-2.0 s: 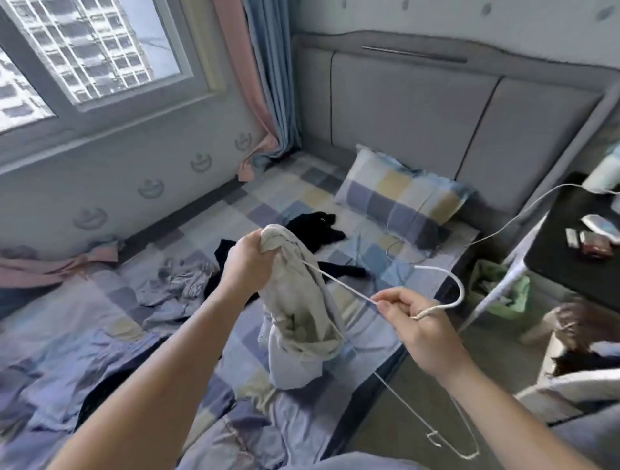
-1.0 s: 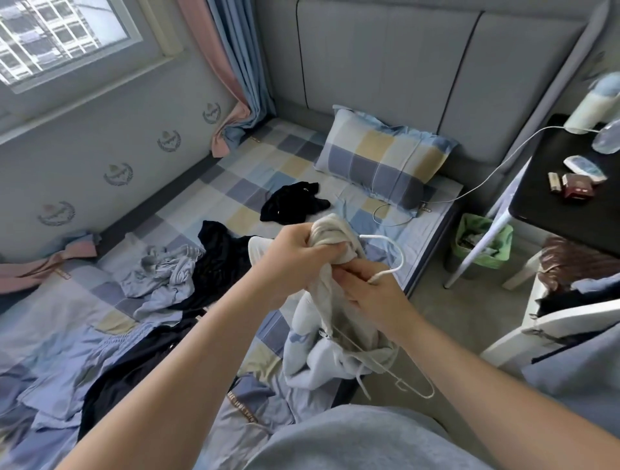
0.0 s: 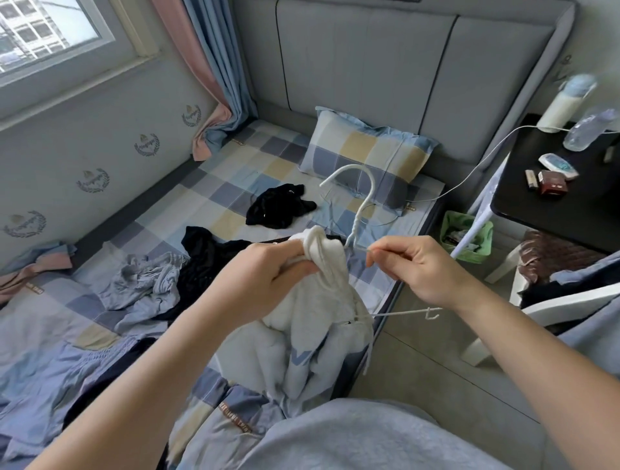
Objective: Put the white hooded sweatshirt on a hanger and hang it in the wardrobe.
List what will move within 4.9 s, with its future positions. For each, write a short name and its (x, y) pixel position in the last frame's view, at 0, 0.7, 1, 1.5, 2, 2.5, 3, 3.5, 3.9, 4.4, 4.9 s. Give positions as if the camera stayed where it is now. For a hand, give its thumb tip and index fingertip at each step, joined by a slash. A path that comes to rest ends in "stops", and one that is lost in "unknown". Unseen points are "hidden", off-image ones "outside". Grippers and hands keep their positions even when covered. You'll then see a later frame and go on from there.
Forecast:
white hooded sweatshirt: (302, 325) (301, 305) (299, 301) (302, 332) (306, 330) (346, 324) (347, 322) (345, 322) (338, 313) (343, 323) (341, 323)
white wire hanger: (356, 254) (319, 204) (299, 199) (295, 233) (300, 251) (345, 238) (367, 235) (345, 229) (347, 231) (336, 230) (330, 232)
left hand: (315, 262)/(309, 268) (295, 221)/(290, 247) (275, 214)/(270, 241) (279, 249)/(290, 263) (282, 268)/(287, 282) (289, 254)/(298, 248) (239, 213)/(258, 211) (288, 241)/(291, 246) (274, 206)/(286, 205) (279, 224)/(287, 208) (298, 232)/(286, 234)
right hand: (371, 250)/(364, 266) (333, 304)/(335, 264) (344, 296)/(347, 290) (391, 360)/(402, 348) (398, 263)/(398, 262) (357, 277)/(364, 248) (355, 233)/(361, 261) (338, 225)/(350, 256) (335, 243)/(350, 266) (323, 236)/(346, 261) (312, 232)/(332, 252)

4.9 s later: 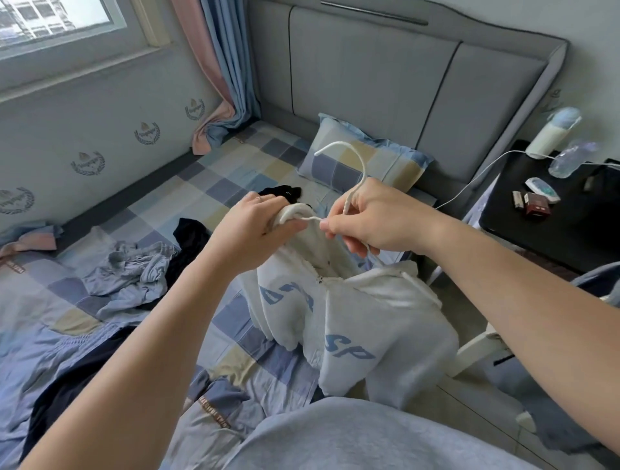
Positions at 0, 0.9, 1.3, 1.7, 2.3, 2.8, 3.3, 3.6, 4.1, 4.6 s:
white hooded sweatshirt: (339, 310) (316, 296) (324, 287) (327, 280) (337, 305) (350, 305) (346, 289) (345, 305) (369, 326) (485, 384)
white wire hanger: (337, 221) (327, 216) (309, 192) (318, 176) (356, 214) (375, 213) (398, 213) (388, 219) (413, 251) (578, 326)
left hand: (305, 220)/(292, 223) (291, 223)/(260, 245) (273, 204)/(254, 233) (276, 188)/(255, 218) (291, 200)/(275, 228) (282, 201)/(296, 214) (207, 213)/(217, 205) (269, 209)/(280, 207) (340, 231)/(326, 235) (518, 298)/(491, 284)
right hand: (321, 219)/(337, 240) (380, 218)/(385, 233) (383, 193)/(358, 211) (390, 207)/(385, 182) (347, 210)/(362, 238) (368, 205)/(374, 234) (404, 210)/(403, 233) (385, 215)/(389, 241) (410, 246)/(416, 275) (568, 320)/(559, 352)

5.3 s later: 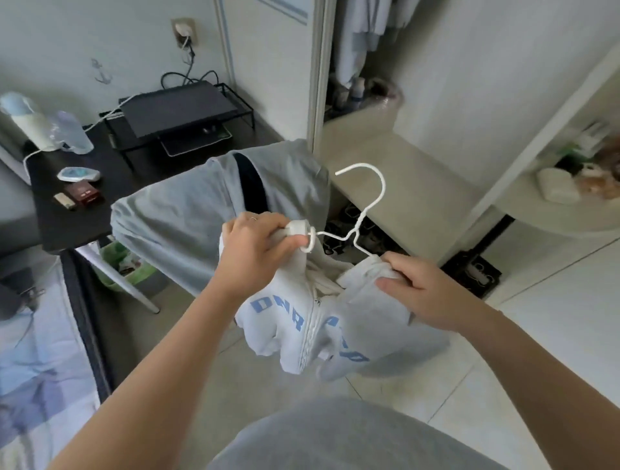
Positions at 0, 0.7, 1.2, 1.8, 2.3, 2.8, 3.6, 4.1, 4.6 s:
white hooded sweatshirt: (325, 315) (428, 240) (421, 95) outside outside outside outside outside outside
white wire hanger: (354, 235) (483, 111) outside outside outside outside outside outside outside
left hand: (303, 234)/(293, 238) (411, 214)/(413, 217) (418, 58)/(421, 52) outside outside outside outside outside outside
right hand: (379, 282)/(400, 289) (452, 167)/(448, 159) outside outside outside outside outside outside outside

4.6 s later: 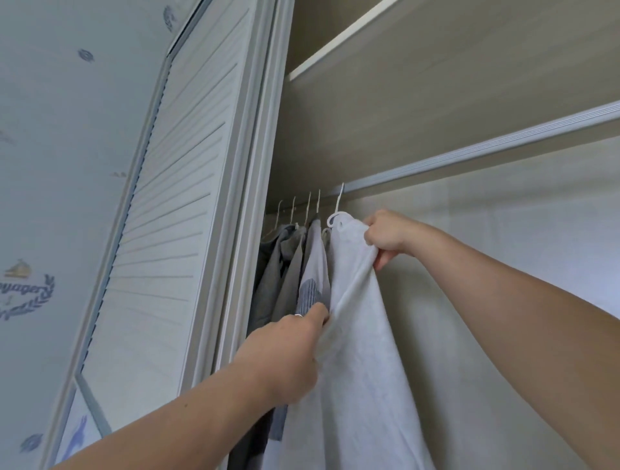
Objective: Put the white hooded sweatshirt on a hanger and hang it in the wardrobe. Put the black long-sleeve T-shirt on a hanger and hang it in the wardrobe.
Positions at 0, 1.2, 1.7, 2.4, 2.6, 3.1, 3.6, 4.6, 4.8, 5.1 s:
white hooded sweatshirt: (358, 349) outside hidden hidden hidden hidden hidden hidden hidden hidden
white wire hanger: (337, 209) (331, 194) hidden hidden hidden hidden hidden hidden hidden hidden
left hand: (301, 350)/(321, 328) outside/(32, 461) unknown
right hand: (380, 238)/(363, 244) outside/(156, 360) unknown

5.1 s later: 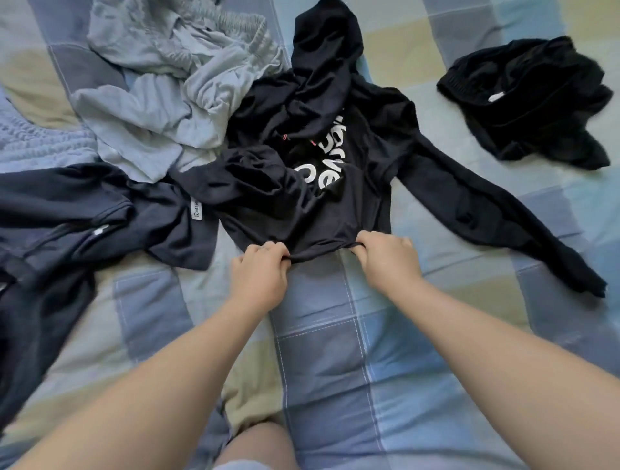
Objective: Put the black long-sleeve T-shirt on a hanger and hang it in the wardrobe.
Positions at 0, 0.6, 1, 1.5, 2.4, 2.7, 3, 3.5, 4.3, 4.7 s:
black long-sleeve T-shirt: (320, 165) outside hidden hidden hidden hidden hidden hidden hidden hidden
left hand: (284, 256)/(286, 255) outside unknown
right hand: (357, 240)/(360, 246) outside unknown

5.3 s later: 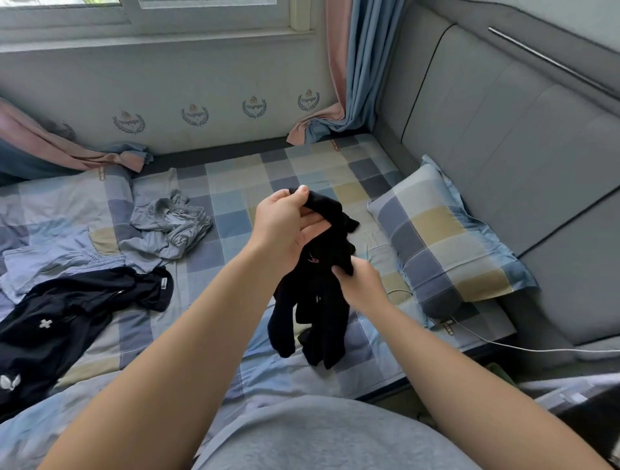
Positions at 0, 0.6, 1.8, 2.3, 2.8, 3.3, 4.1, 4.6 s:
black long-sleeve T-shirt: (315, 281) (342, 316) (292, 326) (311, 305) (341, 285) (331, 286) (318, 285) (330, 296)
left hand: (306, 191)/(309, 196) (361, 297)/(347, 276) (318, 239)/(306, 268) (322, 247)/(310, 242) (276, 269)/(284, 266) (333, 242)/(340, 246) (306, 202)/(314, 203) (322, 254)/(313, 242)
right hand: (336, 267)/(338, 276) (356, 210)/(348, 223) (333, 268)/(327, 250) (359, 226)/(344, 229) (373, 178)/(375, 201) (371, 172)/(361, 183) (324, 321)/(321, 307) (347, 253)/(336, 257)

